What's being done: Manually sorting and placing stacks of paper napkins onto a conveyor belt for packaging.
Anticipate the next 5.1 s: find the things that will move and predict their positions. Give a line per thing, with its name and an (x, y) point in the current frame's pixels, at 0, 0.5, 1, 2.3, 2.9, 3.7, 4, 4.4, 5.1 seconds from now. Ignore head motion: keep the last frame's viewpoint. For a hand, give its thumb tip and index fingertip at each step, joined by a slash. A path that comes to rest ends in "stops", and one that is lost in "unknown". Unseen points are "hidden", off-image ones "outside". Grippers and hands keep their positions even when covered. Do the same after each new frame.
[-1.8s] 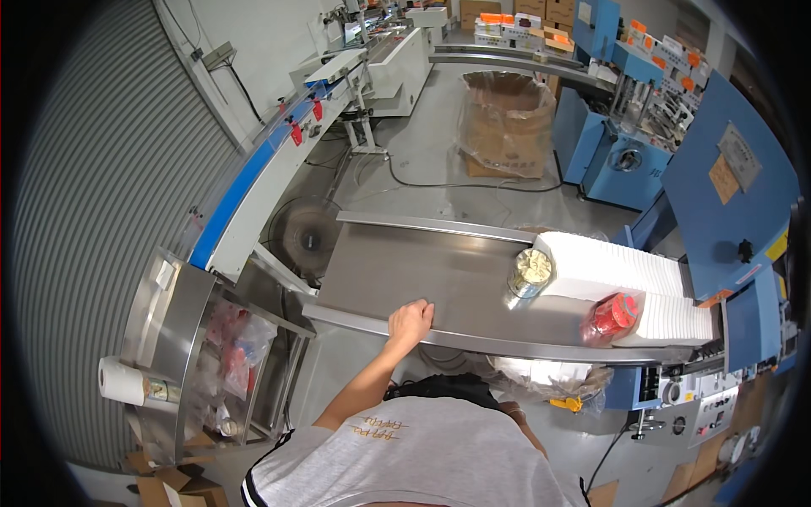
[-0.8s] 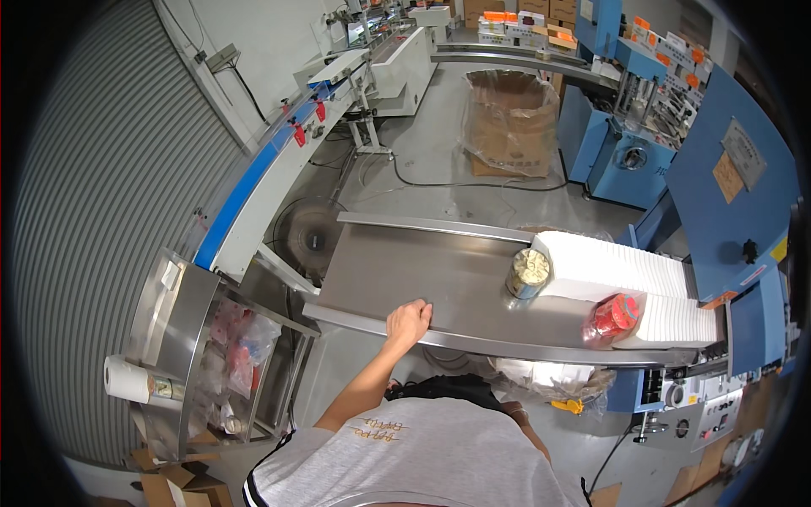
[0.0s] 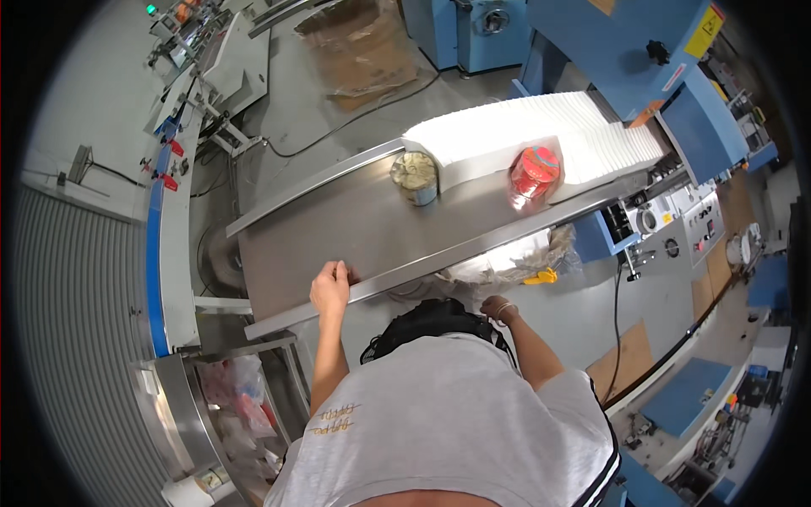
left hand: (341, 262)/(339, 267) (337, 266)/(336, 271) (333, 269)/(331, 273) (310, 293)/(309, 309) (316, 293)/(316, 304) (348, 263)/(348, 269) (353, 261)/(351, 268) stops
right hand: (482, 313)/(485, 310) (517, 182)/(525, 165) (514, 199)/(517, 171) (492, 234)/(502, 233) (494, 232)/(505, 231) (497, 207)/(508, 212) (456, 227)/(458, 224) (446, 228)/(452, 231) (443, 224)/(448, 226)

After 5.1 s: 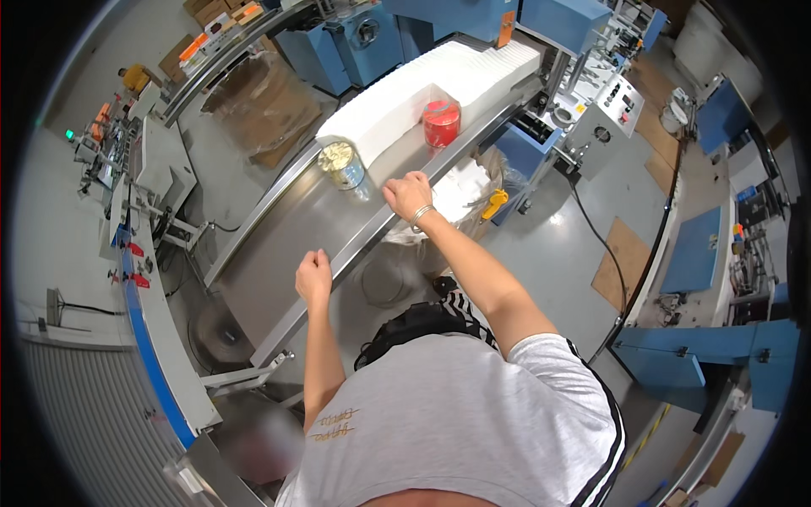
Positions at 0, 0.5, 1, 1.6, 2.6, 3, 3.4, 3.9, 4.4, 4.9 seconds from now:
blue can with gold lid: (341, 165) (341, 165) (341, 165) (341, 165) (341, 165) (339, 171) (352, 207) stops
long row of white napkins: (388, 104) (388, 104) (388, 104) (388, 104) (388, 104) (388, 104) (396, 115) (402, 111) (404, 124) (404, 123)
left hand: (320, 253)/(320, 264) (316, 258)/(315, 268) (313, 258)/(311, 269) (312, 261)/(311, 270) (322, 259)/(323, 268) (325, 169)/(319, 170) (331, 145)/(338, 163) (354, 134)/(334, 152) (361, 135)/(349, 144) (357, 137)/(343, 141)
right hand: (382, 193)/(388, 194) (371, 201)/(377, 201) (368, 196)/(378, 201) (370, 197)/(377, 200) (384, 198)/(389, 199) (389, 199)/(389, 195) (401, 195)/(395, 190) (433, 92)/(430, 89) (449, 54)/(451, 53) (450, 56)/(453, 54)

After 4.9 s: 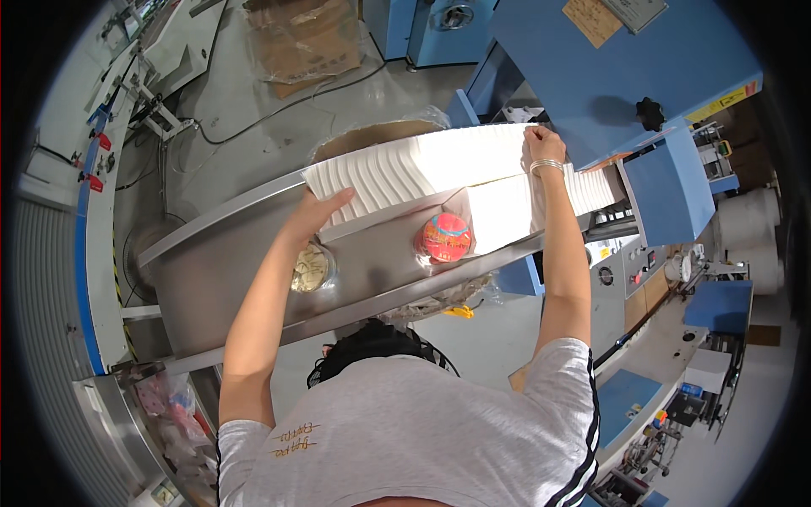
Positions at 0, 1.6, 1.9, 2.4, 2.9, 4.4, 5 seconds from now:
blue can with gold lid: (310, 267) (310, 267) (310, 267) (310, 267) (300, 278) (486, 157) (486, 157)
long row of white napkins: (424, 169) (284, 210) (239, 235) (296, 218) (320, 219) (293, 229) (252, 272)
left hand: (351, 193)/(338, 174) (211, 229)/(213, 221) (168, 259)/(178, 253) (213, 237)/(213, 220) (227, 230)/(221, 215) (215, 241)/(215, 227) (175, 302)/(179, 284)
right hand: (526, 130)/(530, 129) (343, 167)/(377, 166) (295, 196)/(338, 186) (351, 210)/(407, 196) (286, 306)/(302, 268) (358, 224)/(390, 226) (320, 234)/(340, 228)

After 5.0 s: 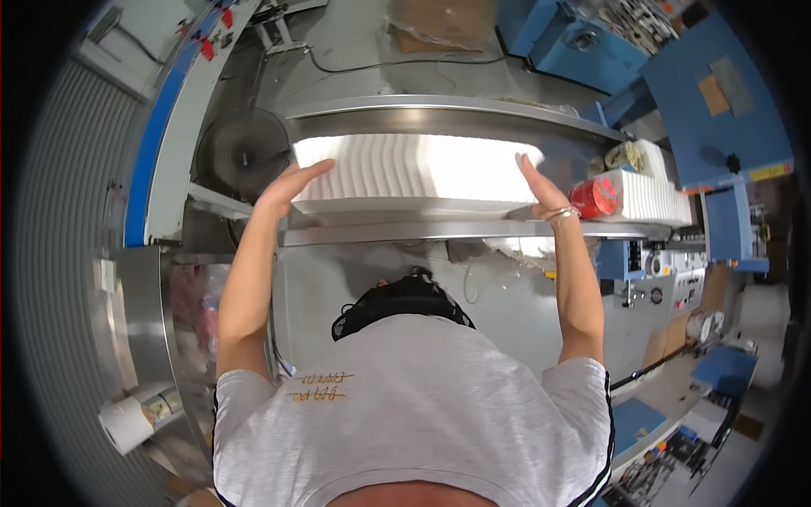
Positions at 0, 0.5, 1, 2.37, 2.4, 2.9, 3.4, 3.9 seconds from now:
long row of white napkins: (416, 172) (414, 166) (306, 146) (122, 333) stops
small white napkin stack: hidden hidden hidden hidden hidden (77, 258) (123, 211) (102, 104)
left hand: (333, 161)/(324, 154) (353, 161)/(344, 156) (236, 193)/(234, 178) (133, 264)/(120, 280) (134, 264)/(121, 277) (140, 271)/(130, 267) (138, 282)/(128, 283) (141, 280)/(132, 276)
right hand: (527, 156)/(518, 165) (483, 177)/(487, 163) (407, 126)/(413, 101) (133, 260)/(138, 267) (135, 259)/(139, 265) (139, 254)/(131, 260) (142, 196)/(152, 186) (142, 258)/(135, 262)

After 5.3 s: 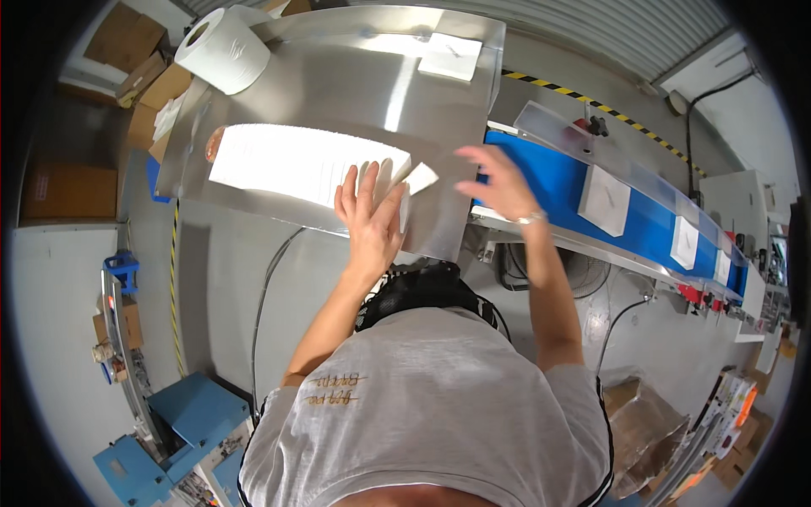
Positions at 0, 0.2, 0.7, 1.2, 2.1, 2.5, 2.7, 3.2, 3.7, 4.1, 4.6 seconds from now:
long row of white napkins: (308, 161) (309, 162) (302, 160) (301, 158) (298, 158) (294, 155) (290, 159) (283, 156) stops
small white napkin stack: (419, 179) (438, 183) (715, 253) (715, 253) (715, 253) (715, 253) (715, 253) hidden hidden hidden hidden
small white napkin stack: hidden hidden (378, 165) (522, 169) (677, 225) (677, 225) (677, 225) (677, 225) hidden hidden hidden
small white napkin stack: hidden hidden hidden hidden (529, 166) (602, 191) stops
small white napkin stack: hidden hidden hidden hidden hidden (319, 147) (389, 168) (578, 177) stops
small white napkin stack: hidden hidden hidden hidden hidden hidden hidden (239, 150) (504, 167) (571, 175) (571, 175)
small white napkin stack: hidden hidden hidden hidden hidden hidden hidden hidden hidden (301, 152) (524, 172)
left hand: (391, 207)/(400, 188) (391, 202)/(389, 178) (383, 205)/(391, 186) (371, 196)/(375, 174) (362, 195)/(366, 173) (367, 196)/(370, 177) (355, 194)/(351, 171) (355, 197)/(363, 178) (344, 191)/(343, 169) (348, 194)/(354, 177) (335, 189)/(335, 166)
right hand: (466, 185)/(467, 153) (450, 176)/(448, 158) (488, 180)/(497, 148) (547, 165)/(561, 171) (546, 153)/(566, 158) (403, 180)/(396, 155) (455, 164)/(459, 157) (429, 177)/(428, 144) (541, 161)/(550, 166) (393, 178)/(391, 150) (548, 163)/(575, 163)

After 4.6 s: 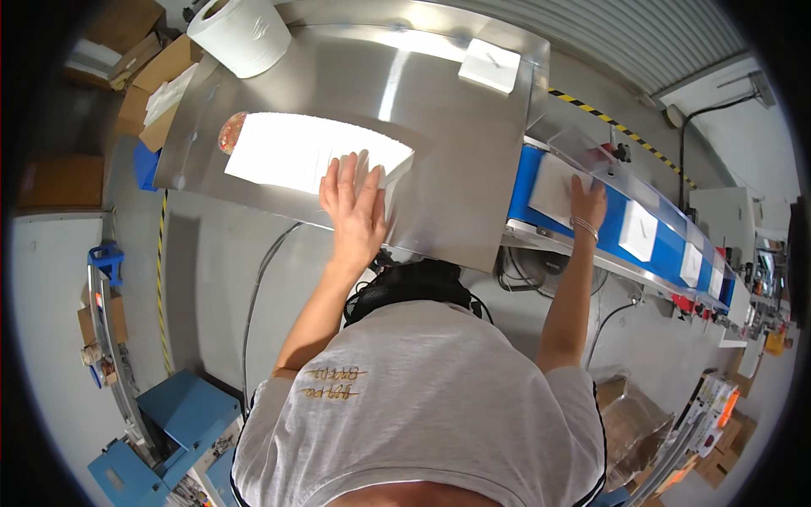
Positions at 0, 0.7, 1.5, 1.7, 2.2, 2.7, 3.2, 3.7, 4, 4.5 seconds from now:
long row of white napkins: (317, 152) (311, 150) (305, 148) (306, 148) (298, 147) (301, 149) (294, 147) stops
small white napkin stack: (556, 190) (668, 244) (668, 244) (668, 244) (668, 244) (668, 244) hidden hidden hidden hidden
small white napkin stack: hidden (507, 181) (668, 243) (668, 243) (668, 243) (668, 243) (668, 243) (668, 243) hidden hidden
small white napkin stack: hidden hidden (377, 161) (386, 167) (630, 224) stops
small white napkin stack: hidden hidden hidden hidden (347, 148) (466, 170) (634, 221) stops
small white napkin stack: hidden hidden hidden hidden hidden hidden (371, 159) (535, 181) (581, 196) (581, 196)
left hand: (376, 194)/(379, 170) (365, 191)/(366, 167) (366, 194)/(376, 175) (370, 188)/(365, 165) (360, 188)/(366, 167) (345, 180)/(343, 158) (351, 186)/(359, 168) (337, 178)/(340, 159) (337, 181)/(342, 161) (336, 177)/(328, 154)
right hand: (570, 179)/(594, 181) (528, 166)/(532, 170) (410, 175)/(409, 148) (424, 175)/(426, 164) (529, 171)/(550, 151) (493, 160)/(494, 161) (407, 175)/(409, 142) (545, 177)/(556, 176) (477, 152)/(490, 127) (427, 160)/(429, 150)

